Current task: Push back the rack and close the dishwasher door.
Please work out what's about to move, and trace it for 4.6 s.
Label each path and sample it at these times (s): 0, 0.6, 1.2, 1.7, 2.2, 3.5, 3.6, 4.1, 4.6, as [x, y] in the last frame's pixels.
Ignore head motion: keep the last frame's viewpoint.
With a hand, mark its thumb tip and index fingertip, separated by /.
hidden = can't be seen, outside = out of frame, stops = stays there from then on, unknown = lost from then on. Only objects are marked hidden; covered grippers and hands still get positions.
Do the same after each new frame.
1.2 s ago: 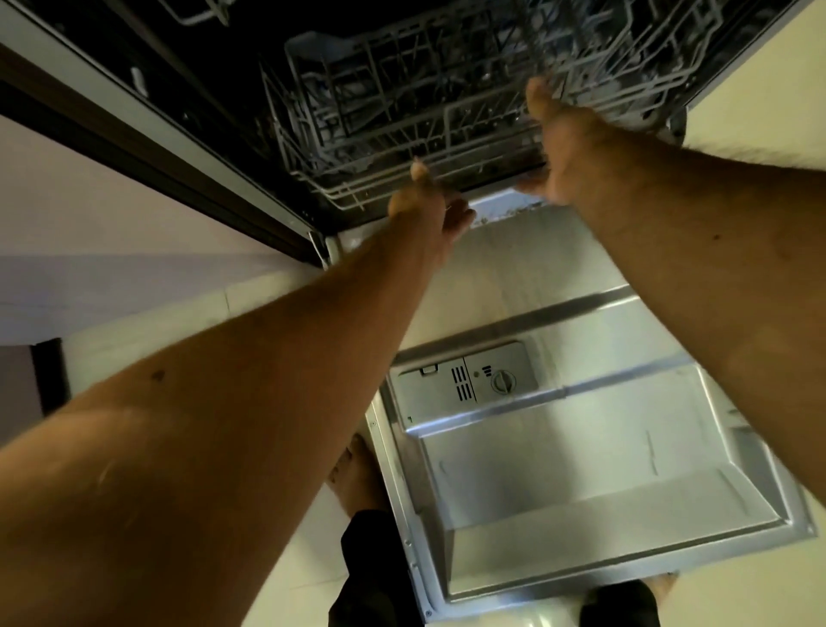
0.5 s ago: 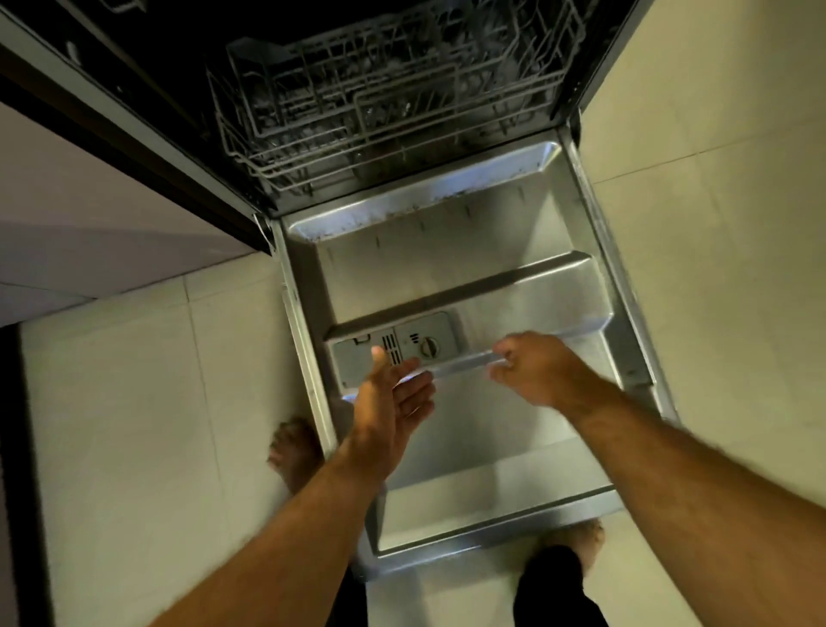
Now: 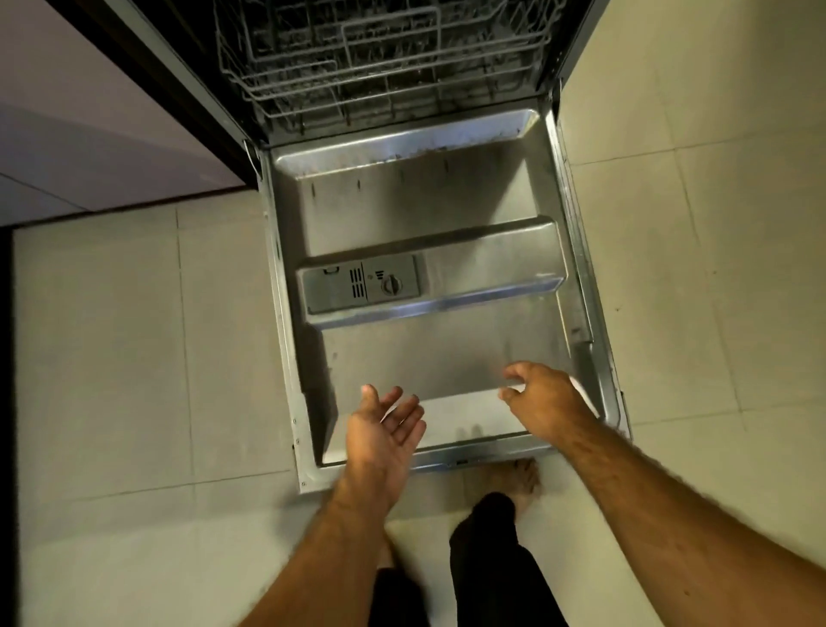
stainless steel dishwasher door: [432, 291] [432, 291] [432, 291] [443, 326] [441, 318] outside outside outside outside
left hand: [374, 387]/[410, 392] [362, 508]/[392, 499] [428, 508]/[424, 492] [417, 470]/[411, 455] [413, 492]/[404, 481] unknown
right hand: [501, 387]/[504, 370] [452, 474]/[443, 466] [485, 487]/[486, 476] [495, 457]/[493, 443] [508, 474]/[512, 467] outside unknown

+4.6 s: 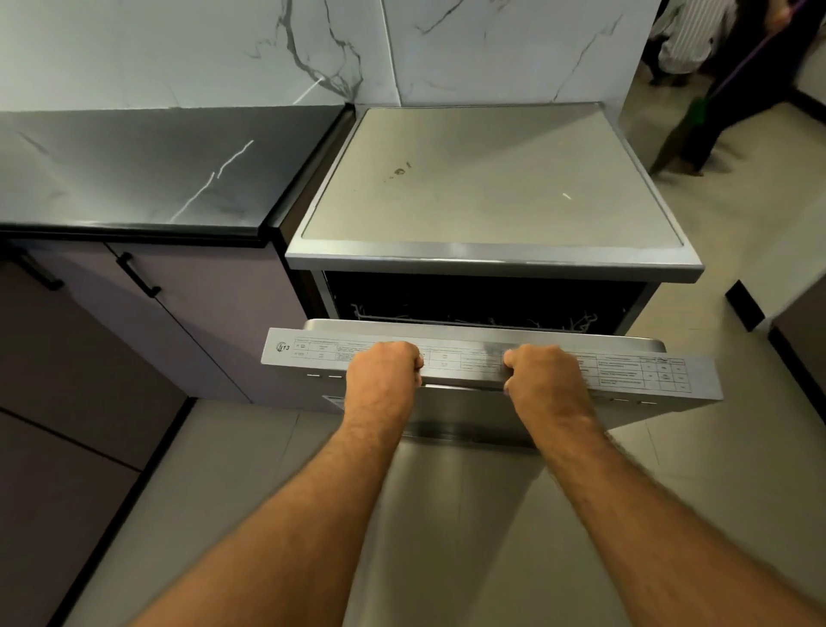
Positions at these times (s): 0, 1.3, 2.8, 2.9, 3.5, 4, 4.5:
stainless steel dishwasher door: [480, 375] [478, 337] [472, 320] [474, 319] [476, 312] [473, 316] [465, 318]
left hand: [410, 368]/[418, 366] [407, 308]/[416, 293] [329, 286]/[371, 308] [346, 292]/[369, 310] [380, 288]/[375, 288] [373, 279]/[370, 281] [374, 273]/[375, 278]
right hand: [515, 372]/[510, 371] [524, 316]/[516, 318] [556, 281]/[562, 294] [549, 285]/[553, 285] [544, 297]/[554, 291] [555, 285]/[563, 302] [505, 278]/[516, 289]

